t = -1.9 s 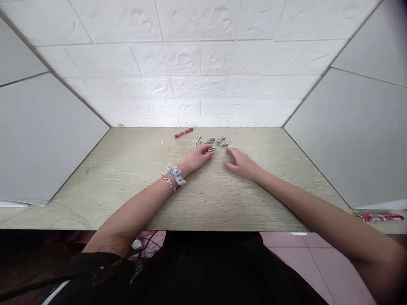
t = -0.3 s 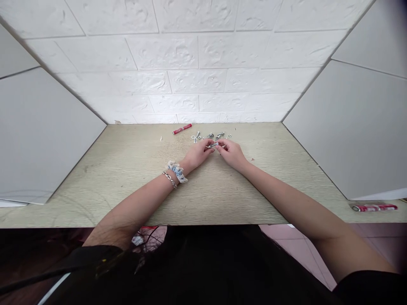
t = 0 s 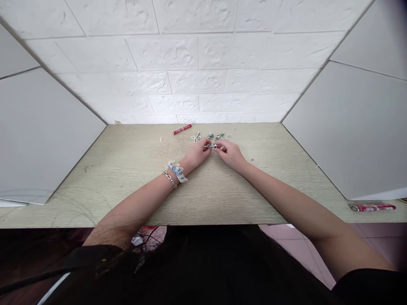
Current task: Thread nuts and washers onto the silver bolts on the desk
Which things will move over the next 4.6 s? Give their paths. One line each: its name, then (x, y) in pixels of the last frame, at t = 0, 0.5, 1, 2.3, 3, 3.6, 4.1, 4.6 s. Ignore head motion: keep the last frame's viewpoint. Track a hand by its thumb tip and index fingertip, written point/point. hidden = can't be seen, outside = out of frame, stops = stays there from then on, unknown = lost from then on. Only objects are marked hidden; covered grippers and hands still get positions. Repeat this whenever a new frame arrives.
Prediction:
right hand: (215, 150)/(211, 146) (215, 150)/(210, 147) (215, 150)/(210, 147) (217, 143)/(217, 154) (217, 149)/(215, 144) (215, 150)/(214, 151) (216, 150)/(210, 144) (215, 151)/(209, 148)

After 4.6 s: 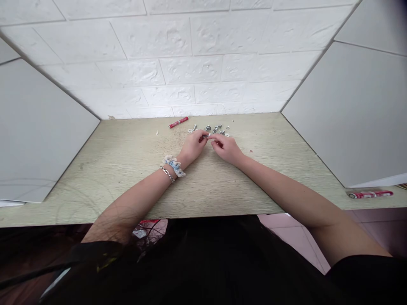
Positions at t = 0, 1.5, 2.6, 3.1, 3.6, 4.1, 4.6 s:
left hand: (206, 138)/(209, 136) (209, 141)/(211, 133) (210, 141)/(212, 133) (210, 141)/(213, 137) (211, 140)/(212, 131) (211, 141)/(212, 131) (214, 141)/(214, 134)
right hand: (213, 144)/(206, 141) (219, 142)/(211, 140) (215, 135)/(211, 138) (214, 139)/(207, 138) (217, 132)/(212, 144) (213, 139)/(213, 140) (216, 136)/(216, 139)

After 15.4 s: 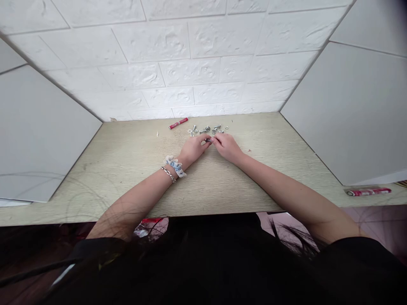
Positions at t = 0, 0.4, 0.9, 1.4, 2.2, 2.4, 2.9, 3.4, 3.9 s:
silver bolt: (208, 140) (208, 140) (208, 140) (208, 141) (208, 140) (208, 142) (209, 142) (216, 138) hidden
left hand: (209, 142)/(212, 140) (209, 142)/(211, 139) (209, 142)/(210, 139) (209, 143)/(211, 140) (209, 142)/(211, 140) (210, 143)/(212, 141) (210, 144)/(211, 144) (214, 146)/(216, 137) (195, 130)/(192, 123)
right hand: (212, 138)/(216, 145) (211, 139)/(213, 145) (209, 140)/(216, 145) (212, 141)/(213, 143) (212, 140)/(212, 144) (210, 141)/(213, 147) (211, 140)/(213, 148) (218, 135)/(222, 145) (254, 126)/(253, 133)

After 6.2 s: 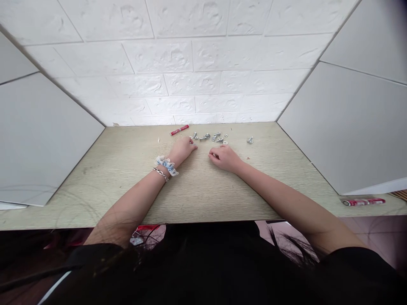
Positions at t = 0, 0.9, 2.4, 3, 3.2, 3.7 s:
left hand: (196, 147)/(193, 146) (213, 146)/(209, 149) (210, 143)/(213, 138) (206, 145)/(211, 141) (207, 145)/(211, 140) (207, 145)/(212, 147)
right hand: (210, 155)/(211, 159) (210, 149)/(208, 147) (209, 151)/(208, 154) (223, 138)/(219, 137) (231, 137)/(225, 133) (227, 141)/(225, 143)

